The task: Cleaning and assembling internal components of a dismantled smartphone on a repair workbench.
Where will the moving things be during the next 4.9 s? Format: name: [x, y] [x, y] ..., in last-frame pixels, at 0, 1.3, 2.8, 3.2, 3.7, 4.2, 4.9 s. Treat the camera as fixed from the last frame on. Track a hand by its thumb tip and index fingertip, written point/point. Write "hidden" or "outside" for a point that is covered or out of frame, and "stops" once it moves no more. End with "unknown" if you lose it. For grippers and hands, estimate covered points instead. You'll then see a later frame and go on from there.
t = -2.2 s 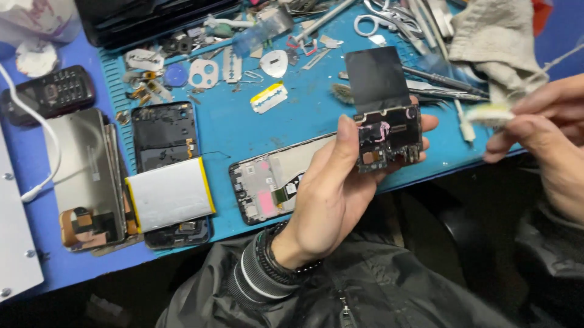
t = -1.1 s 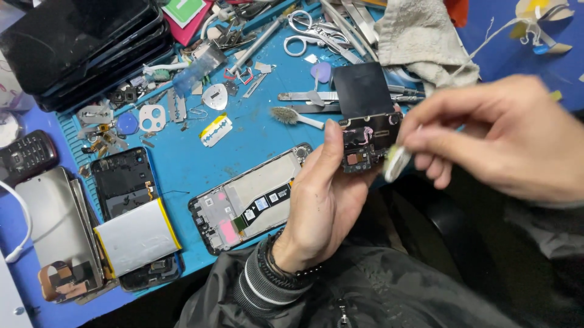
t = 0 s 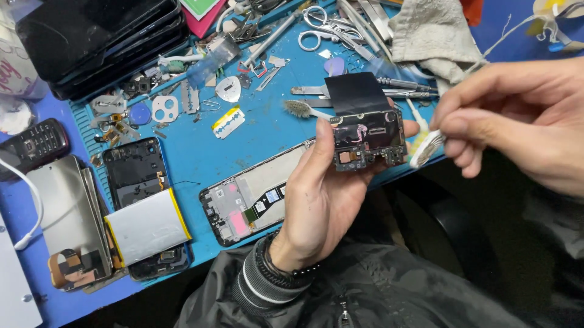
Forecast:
phone motherboard with black film flap: [368, 139] [367, 144] [356, 144] [347, 138] stops
yellow-green toothbrush head: [425, 149] [392, 169] [387, 174] [395, 150] [427, 97] [414, 108] [394, 127]
left hand: [315, 117]/[386, 104] [322, 123]/[383, 123] [307, 125]/[364, 111] [300, 125]/[359, 113] [281, 122]/[346, 95] [287, 121]/[359, 108] [283, 129]/[351, 105]
right hand: [454, 115]/[441, 117] [416, 124]/[406, 122] [410, 129]/[401, 127] [403, 141]/[393, 137] [449, 87]/[451, 78] [406, 136]/[402, 108] [395, 139]/[399, 131]

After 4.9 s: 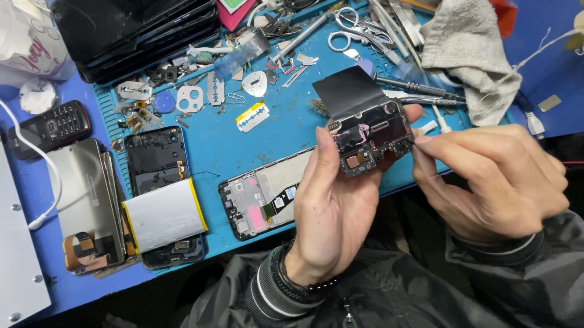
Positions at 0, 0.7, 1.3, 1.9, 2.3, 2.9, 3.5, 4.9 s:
phone motherboard with black film flap: [372, 138] [374, 136] [373, 137] [373, 137] [381, 141] [387, 140] [402, 138] [405, 149]
left hand: [314, 125]/[383, 106] [315, 127]/[380, 103] [316, 124]/[389, 109] [312, 125]/[381, 108] [322, 127]/[380, 118] [320, 133]/[358, 96] [426, 209]/[378, 107] [424, 204]/[385, 98]
right hand: [421, 144]/[429, 136] [408, 157]/[432, 146] [424, 158]/[418, 147] [432, 157]/[429, 151] [423, 157]/[421, 156] [420, 155]/[418, 145] [439, 159]/[434, 144] [466, 129]/[458, 120]

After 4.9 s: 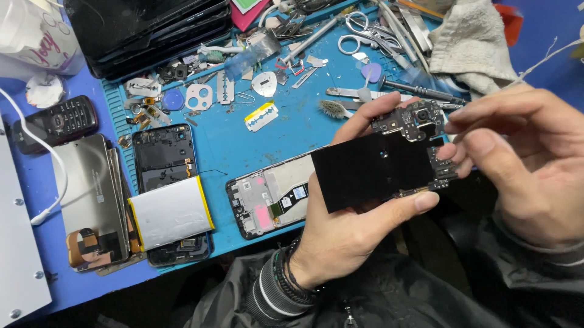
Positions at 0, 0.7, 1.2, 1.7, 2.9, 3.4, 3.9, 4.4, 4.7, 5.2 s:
phone motherboard with black film flap: [415, 148] [407, 146] [400, 147] hidden [302, 137] [373, 140] [394, 148] [365, 174] [362, 174] [336, 187]
left hand: [433, 201]/[396, 97] [424, 190]/[390, 110] [423, 190]/[384, 106] [388, 169]/[344, 99] [336, 169]/[280, 107] [389, 197]/[327, 140] [293, 191]/[252, 137] [335, 215]/[320, 159] [338, 211]/[324, 156] [365, 186]/[366, 179]
right hand: [473, 130]/[466, 122] [441, 124]/[429, 108] [427, 126]/[424, 110] [181, 224]/[173, 204] unknown

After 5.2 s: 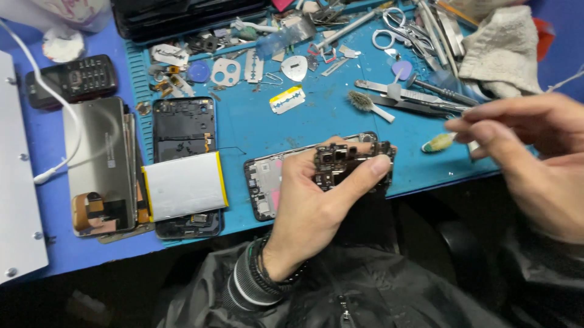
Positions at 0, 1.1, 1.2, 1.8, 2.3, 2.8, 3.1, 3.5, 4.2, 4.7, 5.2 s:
phone motherboard with black film flap: [354, 166] [378, 178] [378, 179] [383, 180] [384, 181] [381, 185] [382, 183] [384, 184] [385, 183] [384, 185] [360, 139]
yellow-green toothbrush head: [440, 142] [434, 165] [418, 169] [458, 125] [431, 148] [415, 180] [462, 92] [427, 130] [418, 115] stops
left hand: [384, 165]/[385, 160] [406, 187]/[404, 181] [408, 190]/[410, 180] [409, 195]/[408, 189] [411, 199]/[413, 185] [408, 198]/[415, 184] [405, 199]/[406, 190] [407, 201]/[411, 186] [408, 194]/[411, 184] [410, 198]/[411, 180] [363, 154]/[367, 119]
right hand: [471, 129]/[469, 117] [475, 142]/[455, 138] [454, 149]/[437, 146] [476, 118]/[466, 112] [463, 132]/[449, 131] [459, 129]/[446, 127] [467, 112]/[456, 110] [468, 108]/[458, 108] [442, 159]/[436, 152] [433, 167]/[430, 159] [435, 157]/[429, 130]

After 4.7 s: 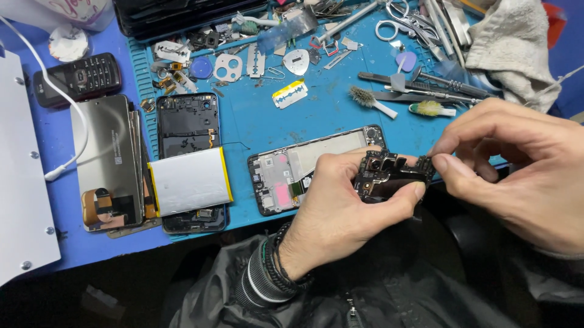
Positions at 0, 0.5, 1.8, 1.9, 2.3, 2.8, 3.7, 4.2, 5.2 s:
phone motherboard with black film flap: [393, 179] [369, 132] [330, 139] [306, 144] [218, 142] [170, 164] [201, 178] [152, 177] [183, 184]
black flex ribbon cable with labels: [303, 185] [303, 185] [303, 185] [303, 185] [303, 185] [303, 185] [303, 185] [286, 184] [351, 172]
left hand: [419, 191]/[421, 174] [372, 147]/[376, 112] [211, 242]/[195, 185] [212, 193]/[212, 148] [215, 201]/[126, 131] [201, 230]/[108, 134] [232, 218]/[188, 164] [186, 214]/[124, 166] [210, 227]/[173, 167]
right hand: [443, 161]/[440, 153] [445, 150]/[440, 123] [356, 114]/[358, 98] [322, 112]/[322, 96] [300, 95]/[292, 94] [332, 155]/[322, 137] [310, 215]/[292, 150] [286, 221]/[249, 194] [363, 185]/[358, 174]

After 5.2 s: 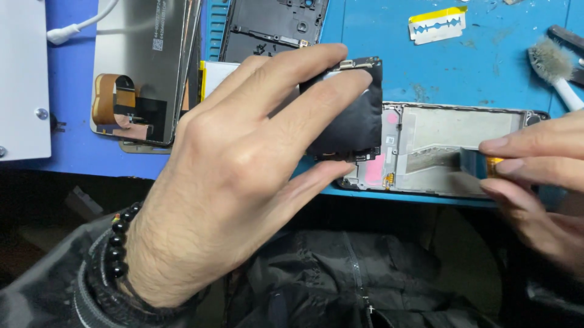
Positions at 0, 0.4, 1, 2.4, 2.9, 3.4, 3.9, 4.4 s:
phone motherboard with black film flap: [345, 109] [373, 140] [367, 149] [386, 164] [382, 169] [380, 165] [376, 153] [365, 154]
left hand: [344, 180]/[361, 77] [366, 200]/[398, 100] [355, 198]/[412, 89] [340, 154]/[370, 115] [351, 153]/[368, 122] [373, 171]/[381, 118] [388, 196]/[411, 58] [379, 206]/[372, 66]
right hand: [482, 184]/[492, 170] [475, 183]/[485, 170] [477, 183]/[485, 166] [441, 188]/[423, 167] [423, 196]/[432, 165] [427, 200]/[441, 173] stops

